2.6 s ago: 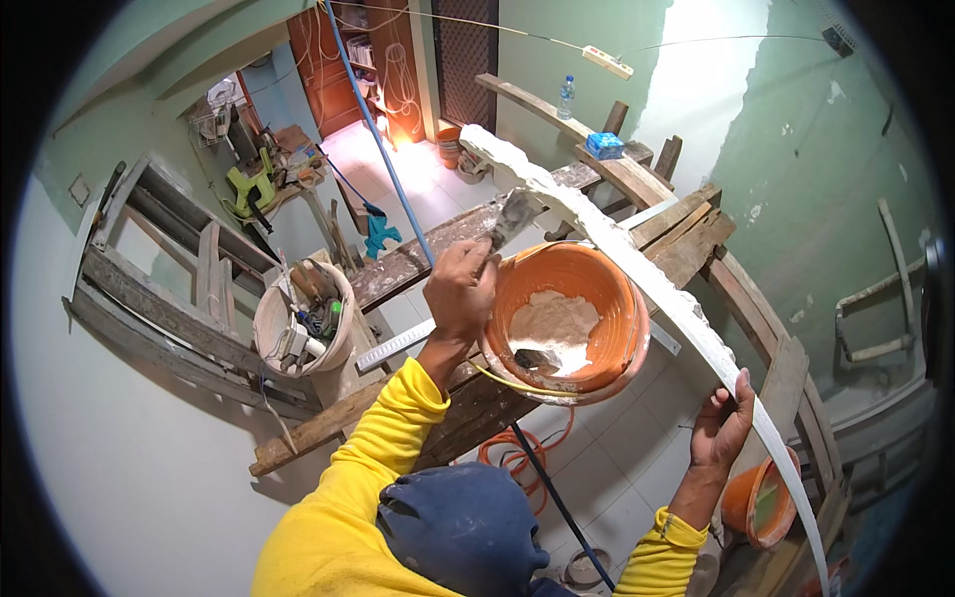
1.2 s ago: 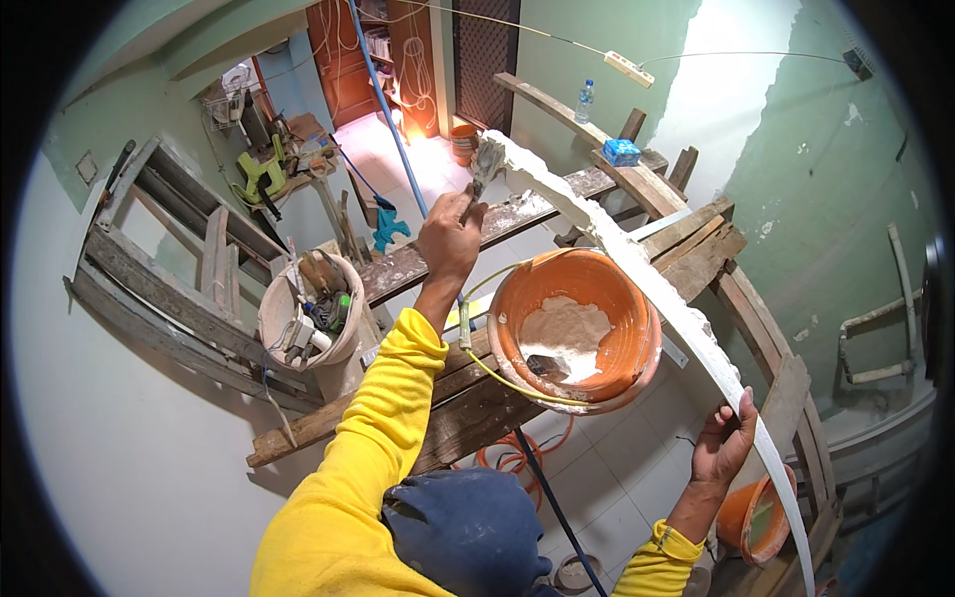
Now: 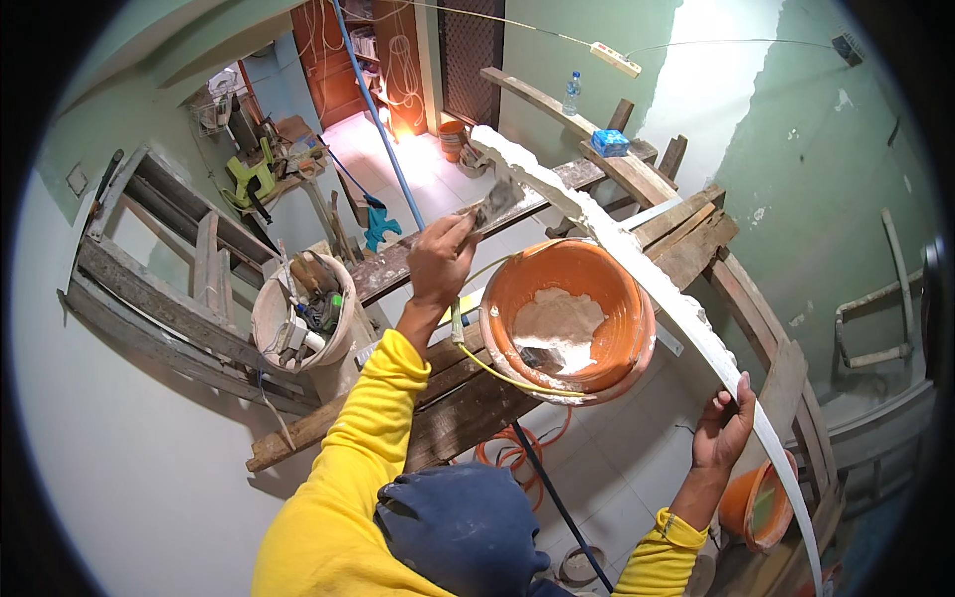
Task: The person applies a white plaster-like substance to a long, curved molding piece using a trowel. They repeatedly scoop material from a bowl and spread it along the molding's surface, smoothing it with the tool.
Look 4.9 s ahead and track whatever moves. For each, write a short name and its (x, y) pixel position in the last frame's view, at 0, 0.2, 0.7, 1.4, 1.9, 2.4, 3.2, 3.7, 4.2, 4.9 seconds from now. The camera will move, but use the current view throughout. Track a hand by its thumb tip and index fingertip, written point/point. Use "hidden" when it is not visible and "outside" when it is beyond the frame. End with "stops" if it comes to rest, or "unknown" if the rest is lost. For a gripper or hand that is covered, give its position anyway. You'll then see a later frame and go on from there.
long white molding strip: (706, 340) (706, 341) (713, 334) (706, 348) (651, 386) (683, 400) (683, 400) (683, 400) (683, 400) (660, 373)
plaster-covered putty knife: (489, 209) (510, 213) (563, 250) (519, 267) (583, 367) (640, 443) (698, 578) (682, 593) (722, 552) (519, 334)
left hand: (478, 236)/(473, 216) (501, 247)/(497, 220) (553, 283)/(559, 262) (510, 290)/(530, 282) (563, 400)/(586, 395) (621, 462)/(629, 461) (698, 576)/(687, 571) (684, 589)/(676, 585) (710, 546)/(709, 548) (520, 367)/(525, 349)
right hand: (747, 380)/(741, 370) (748, 379)/(742, 369) (755, 375)/(750, 363) (747, 382)/(745, 368) (688, 403)/(701, 381) (649, 427)/(636, 427) outside outside (722, 581)/(723, 573) (745, 467)/(748, 445)

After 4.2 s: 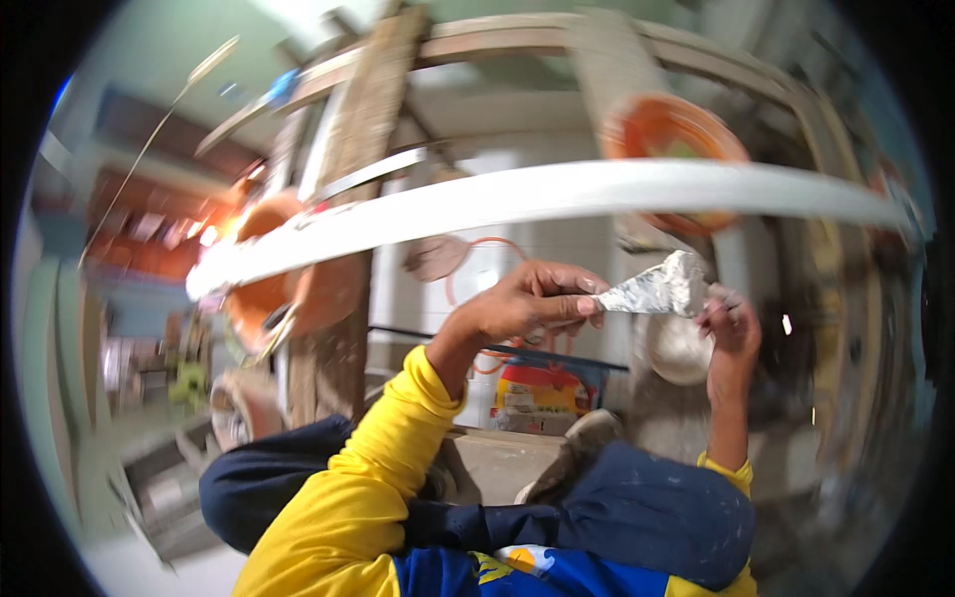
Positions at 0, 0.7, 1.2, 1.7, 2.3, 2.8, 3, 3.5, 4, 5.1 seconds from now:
long white molding strip: (485, 200) (404, 202) (378, 174) (386, 166) (372, 163) (372, 168) (364, 171) stops
plaster-covered putty knife: (634, 296) (233, 338) (202, 298) (211, 284) (219, 308) (214, 276) (243, 281) (211, 281) (256, 276) (245, 258)
left hand: (593, 307)/(611, 303) (251, 352)/(247, 338) (225, 308)/(218, 296) (241, 307)/(224, 300) (245, 316)/(225, 308) (242, 297)/(220, 292) (262, 305)/(240, 296) (238, 293)/(214, 288) (272, 299)/(245, 291) (277, 284)/(250, 275)
right hand: (718, 308)/(715, 295) (531, 184)/(526, 155) (575, 136)/(541, 121) (584, 130)/(543, 116) (579, 121)/(538, 111) (559, 126)/(528, 118) (550, 126)/(518, 119) (534, 132)/(505, 124) (525, 131)/(498, 127) (509, 125)/(488, 122)

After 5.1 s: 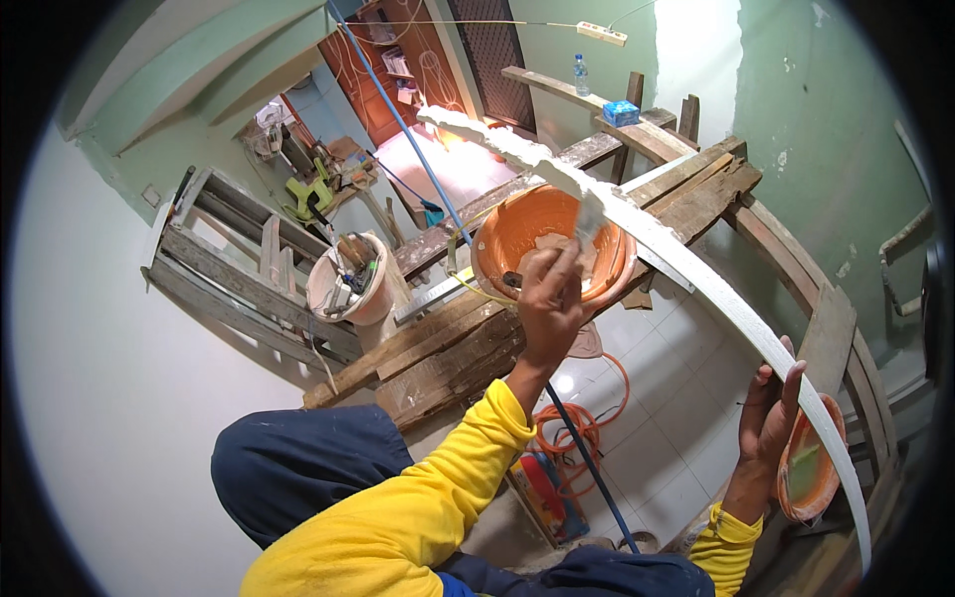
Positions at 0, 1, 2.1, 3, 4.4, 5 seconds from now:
long white molding strip: (716, 291) (718, 298) (706, 288) (710, 297) (771, 415) (771, 415)
plaster-covered putty knife: (585, 228) (514, 188) (524, 209) (616, 269) (697, 420) (731, 573)
left hand: (579, 271)/(578, 243) (520, 229)/(511, 198) (523, 246)/(525, 213) (601, 308)/(607, 277) (681, 448)/(691, 436) (694, 526)/(700, 516)
right hand: (804, 367)/(783, 343) (797, 364)/(779, 339) (794, 364)/(775, 338) (788, 359)/(769, 338) (744, 433)/(722, 418) (721, 595)/(725, 591)

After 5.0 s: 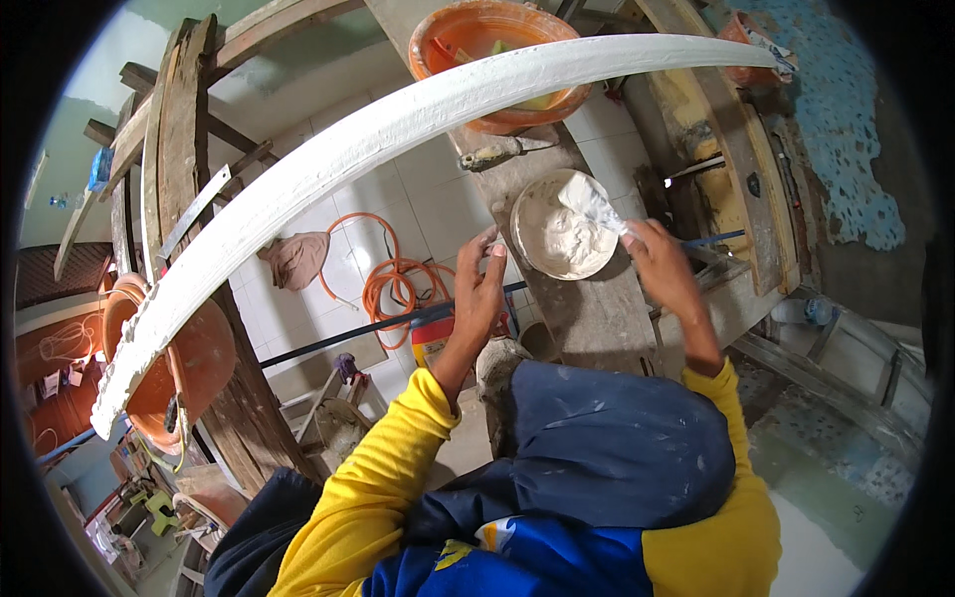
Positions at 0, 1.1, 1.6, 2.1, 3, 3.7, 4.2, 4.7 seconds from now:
long white molding strip: (366, 139) (366, 139) (174, 285) (172, 284) (197, 266) (208, 260) (218, 254) (229, 246)
plaster-covered putty knife: (604, 215) (567, 210) (255, 184) (185, 242) (264, 161) (237, 190) (236, 184) (262, 175)
left hand: (505, 251)/(500, 233) (347, 258)/(377, 235) (184, 301)/(187, 289) (191, 303)/(191, 287) (191, 308)/(189, 291) stops
right hand: (628, 239)/(626, 229) (583, 226)/(583, 234) (284, 215)/(271, 214) (210, 229)/(196, 235) (271, 170)/(258, 168) (234, 206)/(217, 192) (247, 183)/(224, 182) (282, 187)/(258, 178)

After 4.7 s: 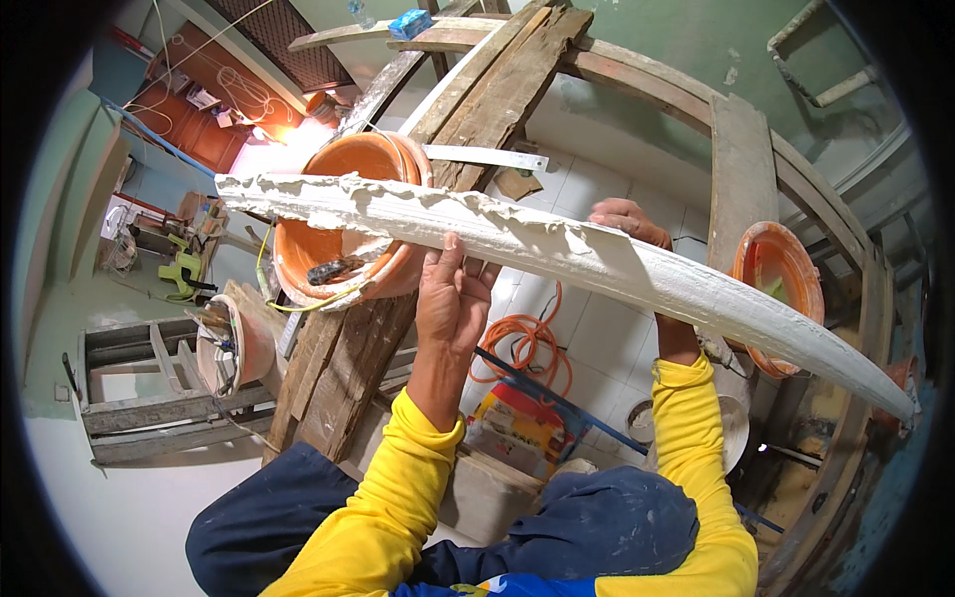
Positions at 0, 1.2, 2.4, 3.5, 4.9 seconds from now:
long white molding strip: (531, 240) (536, 238) (668, 271) (595, 258) (596, 261)
plaster-covered putty knife: (609, 230) hidden (707, 426) (650, 220) (648, 241)
left hand: (448, 240)/(450, 224) (453, 234)/(456, 218) (659, 416)/(665, 419) (572, 266)/(575, 254) (575, 271)/(582, 249)
right hand: (617, 257)/(601, 226) (604, 290)/(602, 273) (719, 438)/(720, 434) (651, 272)/(650, 244) (648, 264)/(648, 237)

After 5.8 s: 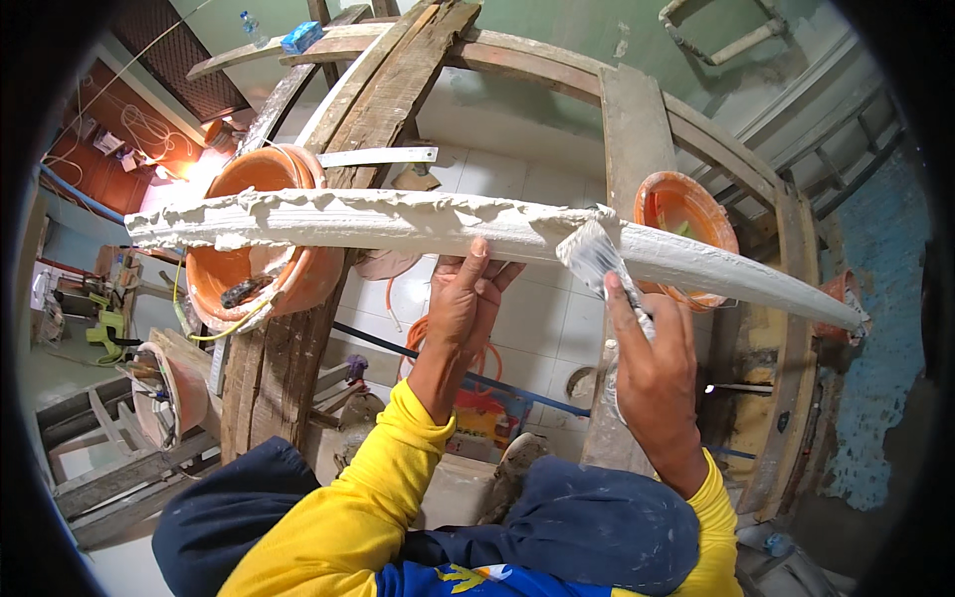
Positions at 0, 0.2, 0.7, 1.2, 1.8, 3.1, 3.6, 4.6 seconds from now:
long white molding strip: (500, 228) (513, 226) (524, 229) (527, 231) (518, 229) (504, 233) (504, 232) (514, 226)
plaster-covered putty knife: (609, 275) (586, 269) (605, 276) (677, 271) (697, 353) hidden (612, 216) (589, 293)
right hand: (635, 335)/(618, 283) (606, 340)/(594, 283) (612, 330)/(619, 287) (698, 310)/(693, 276) (696, 370)/(689, 359) (622, 262)/(618, 246) (604, 231)/(598, 212) (587, 308)/(574, 313)

